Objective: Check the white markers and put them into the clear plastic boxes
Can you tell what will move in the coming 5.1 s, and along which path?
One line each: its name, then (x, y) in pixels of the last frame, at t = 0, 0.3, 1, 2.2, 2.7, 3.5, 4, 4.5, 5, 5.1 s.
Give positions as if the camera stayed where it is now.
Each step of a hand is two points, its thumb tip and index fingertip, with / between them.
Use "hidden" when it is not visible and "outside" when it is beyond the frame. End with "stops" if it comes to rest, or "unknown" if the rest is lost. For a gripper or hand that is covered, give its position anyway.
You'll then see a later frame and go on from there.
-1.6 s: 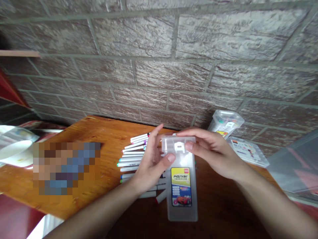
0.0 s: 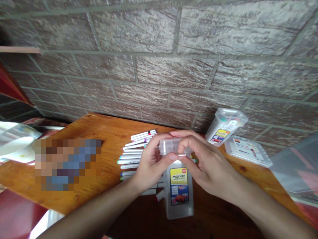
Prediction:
clear plastic marker box with hinged lid: (178, 178) (180, 179) (179, 189) (192, 187) (198, 165) (207, 153) (223, 150) (218, 147) (215, 149) (215, 150)
left hand: (178, 154)/(174, 139) (178, 159)/(174, 138) (179, 160)/(171, 136) (108, 154)/(108, 160) (208, 148)/(198, 133) (220, 161)/(216, 137) (224, 185)/(216, 144) (216, 168)/(211, 129) (211, 165)/(211, 112) (210, 164)/(212, 115)
right hand: (180, 154)/(180, 158) (182, 158)/(184, 163) (182, 160)/(175, 135) (198, 150)/(189, 136) (207, 127)/(199, 122) (237, 102)/(219, 114) (264, 96)/(235, 116) (249, 104)/(226, 120) (241, 108)/(220, 120) (241, 109)/(221, 121)

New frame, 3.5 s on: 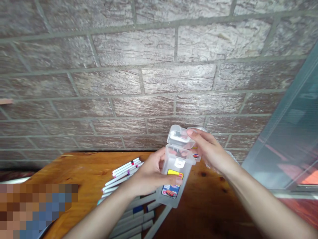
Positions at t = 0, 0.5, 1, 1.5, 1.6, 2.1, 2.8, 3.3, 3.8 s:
clear plastic marker box with hinged lid: (174, 175) (184, 170) (181, 168) (180, 170) (180, 171) (191, 190) (183, 178) (208, 178) (206, 195)
left hand: (185, 181)/(182, 157) (188, 205)/(181, 165) (181, 190)/(173, 153) (180, 187)/(170, 140) (179, 186)/(171, 141) (182, 211)/(190, 162) (177, 182)/(178, 155) (191, 195)/(192, 185) (202, 229)/(195, 221)
right hand: (185, 129)/(180, 138) (197, 124)/(190, 138) (193, 130)/(186, 141) (190, 132)/(183, 141) (190, 133)/(184, 143) (194, 154)/(185, 145) (197, 167)/(195, 164) (226, 190)/(235, 193) (217, 216)/(228, 219)

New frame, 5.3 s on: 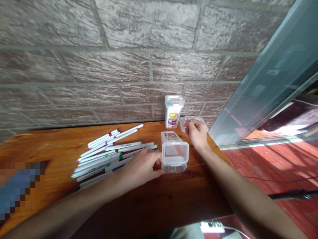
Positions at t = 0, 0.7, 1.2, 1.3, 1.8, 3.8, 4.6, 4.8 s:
left hand: (162, 171)/(162, 170) (166, 174)/(164, 163) (167, 174)/(163, 165) (166, 174)/(163, 165) (166, 173)/(163, 167) (132, 148)/(129, 155) (126, 154)/(126, 160) (125, 156)/(126, 160)
right hand: (181, 121)/(182, 117) (175, 132)/(167, 138) (174, 131)/(168, 140) (177, 130)/(169, 136) (192, 178)/(173, 130) (188, 143)/(187, 152) (124, 193)/(116, 197) (126, 193)/(117, 195)

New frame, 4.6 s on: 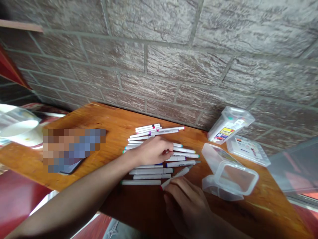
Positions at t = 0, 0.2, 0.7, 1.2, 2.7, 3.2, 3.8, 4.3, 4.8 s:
clear plastic marker box with hinged lid: (229, 171) (229, 171) (229, 171) (229, 171) (229, 171) (228, 170) (225, 162) (228, 162) (230, 163)
white marker with teal ends: (166, 144) (166, 144) (166, 144) (168, 142) (172, 130) (192, 165) (188, 160) (205, 158) (210, 162)
left hand: (170, 152)/(169, 158) (168, 154)/(169, 158) (172, 152)/(172, 155) (171, 150)/(171, 153) (176, 143)/(171, 143) (194, 179)/(189, 169) (194, 174)/(190, 164) (215, 177)/(211, 161) (215, 175)/(210, 163)

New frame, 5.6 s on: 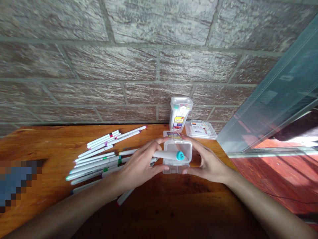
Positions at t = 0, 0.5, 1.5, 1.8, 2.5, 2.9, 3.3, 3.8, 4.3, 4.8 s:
white marker with teal ends: (164, 155) (165, 155) (171, 163) (171, 163) (171, 163) (170, 162) (170, 161) (170, 161) (168, 158) (168, 158)

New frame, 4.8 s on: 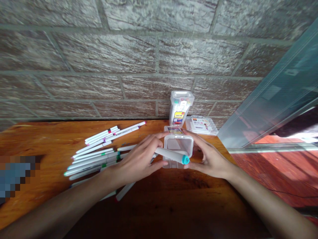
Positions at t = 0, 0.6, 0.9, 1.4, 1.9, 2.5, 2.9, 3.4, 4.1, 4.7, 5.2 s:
white marker with teal ends: (168, 154) (171, 158) (170, 158) (170, 158) (156, 140) (132, 152) (134, 155) (133, 157) (122, 179) (128, 158) (132, 156)
left hand: (164, 160)/(164, 151) (163, 163)/(164, 153) (164, 163)/(164, 153) (165, 165)/(163, 154) (148, 146)/(146, 146) (120, 156)/(125, 152) (107, 154)/(121, 151) (114, 158)/(122, 155) (113, 166)/(125, 155) (104, 146)/(110, 149) (113, 157)/(119, 152)
right hand: (184, 167)/(182, 131) (184, 166)/(183, 130) (184, 166)/(184, 129) (184, 168)/(185, 129) (207, 148)/(206, 124) (146, 148)/(145, 151) (149, 158)/(146, 151) (150, 155)/(148, 148) (126, 186)/(121, 197) (144, 161)/(140, 158) (152, 153)/(148, 149)

